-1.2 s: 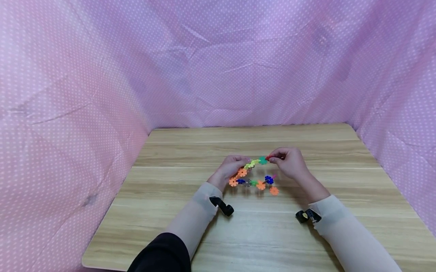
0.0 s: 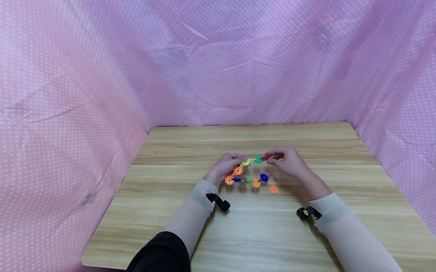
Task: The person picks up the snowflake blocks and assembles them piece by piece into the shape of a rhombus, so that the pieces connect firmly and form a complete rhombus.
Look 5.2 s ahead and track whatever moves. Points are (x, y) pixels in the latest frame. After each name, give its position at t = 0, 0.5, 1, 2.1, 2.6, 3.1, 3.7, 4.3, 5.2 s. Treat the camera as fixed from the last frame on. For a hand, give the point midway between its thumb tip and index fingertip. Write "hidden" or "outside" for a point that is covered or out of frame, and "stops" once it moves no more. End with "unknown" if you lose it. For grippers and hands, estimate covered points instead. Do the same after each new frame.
multicolored snowflake block assembly: (247, 171) (246, 174) (245, 176) (247, 177) (247, 178) (248, 178) (248, 177) (257, 183) (257, 190)
orange snowflake block: (273, 189) (273, 189) (277, 173) (270, 165) (269, 167) (269, 167) (267, 165) (263, 161) (254, 166)
left hand: (246, 160) (244, 162) (244, 166) (252, 169) (252, 170) (252, 170) (251, 170) (253, 171) (250, 165)
right hand: (267, 160) (276, 188) (278, 174) (272, 165) (270, 167) (269, 167) (269, 164) (264, 172) (258, 175)

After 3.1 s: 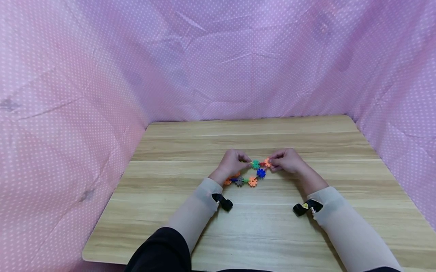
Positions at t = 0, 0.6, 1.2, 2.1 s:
multicolored snowflake block assembly: (247, 174) (247, 173) (256, 178) (257, 186)
orange snowflake block: (268, 162) (266, 160) (262, 156) (253, 162)
right hand: (269, 162) (268, 159) (263, 167) (257, 170)

